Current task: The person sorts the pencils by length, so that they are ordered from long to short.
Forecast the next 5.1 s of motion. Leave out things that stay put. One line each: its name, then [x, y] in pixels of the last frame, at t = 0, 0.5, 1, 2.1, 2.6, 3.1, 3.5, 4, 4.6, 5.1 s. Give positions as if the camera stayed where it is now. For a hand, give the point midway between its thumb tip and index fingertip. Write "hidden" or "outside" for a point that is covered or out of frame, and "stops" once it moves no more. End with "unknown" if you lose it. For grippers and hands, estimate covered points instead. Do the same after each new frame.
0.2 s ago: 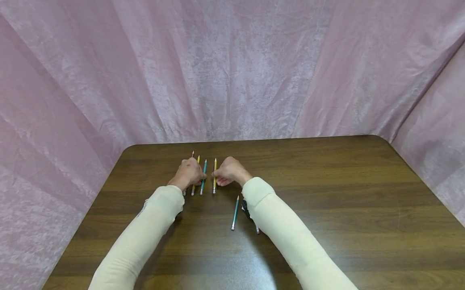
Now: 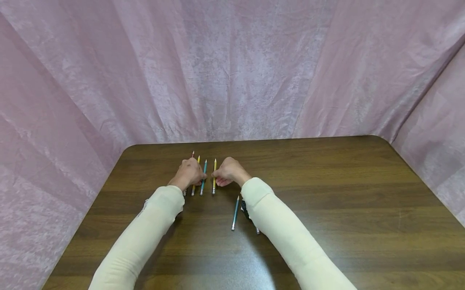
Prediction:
right hand: [213, 177] [212, 178] [211, 178] [210, 178] [210, 178] [210, 178] [210, 178] [210, 177] [218, 173] [227, 173]

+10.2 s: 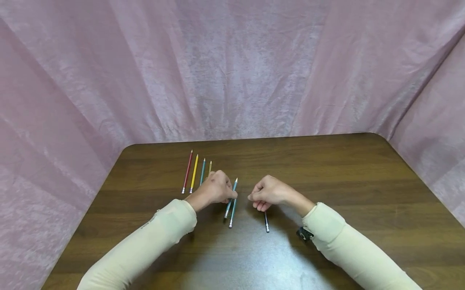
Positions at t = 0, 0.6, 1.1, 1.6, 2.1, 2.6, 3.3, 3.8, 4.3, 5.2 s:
teal pencil: [231, 198] [220, 193] [218, 192] [217, 192] [217, 188] [219, 179] [217, 176] stops
short teal pencil: [233, 211] [233, 211] [231, 211] [234, 210] [238, 197] [240, 187] [236, 178] [233, 176] [230, 177] [229, 179]
left hand: [232, 196] [220, 190] [217, 189] [216, 189] [217, 184] [218, 177] stops
right hand: [248, 200] [232, 203] [231, 204] [233, 204] [236, 192] [238, 181] [234, 173] [229, 171] [227, 172] [225, 174]

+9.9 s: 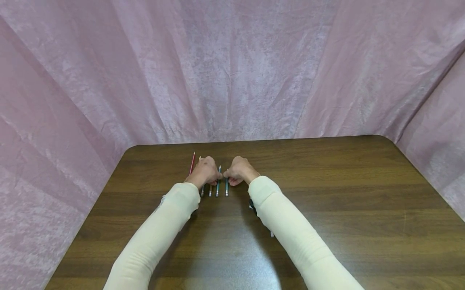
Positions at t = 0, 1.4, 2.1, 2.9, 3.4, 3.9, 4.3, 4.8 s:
teal pencil: [219, 180] [221, 194] stops
short dark blue pencil: [272, 234] [272, 234] [272, 234] [272, 234] [272, 223] [271, 222] [269, 221] [265, 207]
right hand: [225, 176] [241, 173] [263, 189] [268, 215] [266, 217] [266, 216] [264, 215] [259, 201]

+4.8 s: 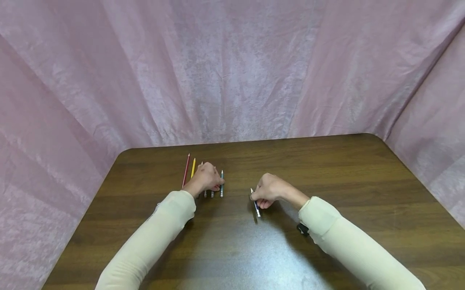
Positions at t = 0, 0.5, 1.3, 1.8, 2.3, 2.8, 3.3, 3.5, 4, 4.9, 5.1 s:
short dark blue pencil: [255, 203] [247, 190] [236, 185] [234, 183] stops
right hand: [253, 200] [245, 188] [234, 182] [232, 181] [230, 181] stops

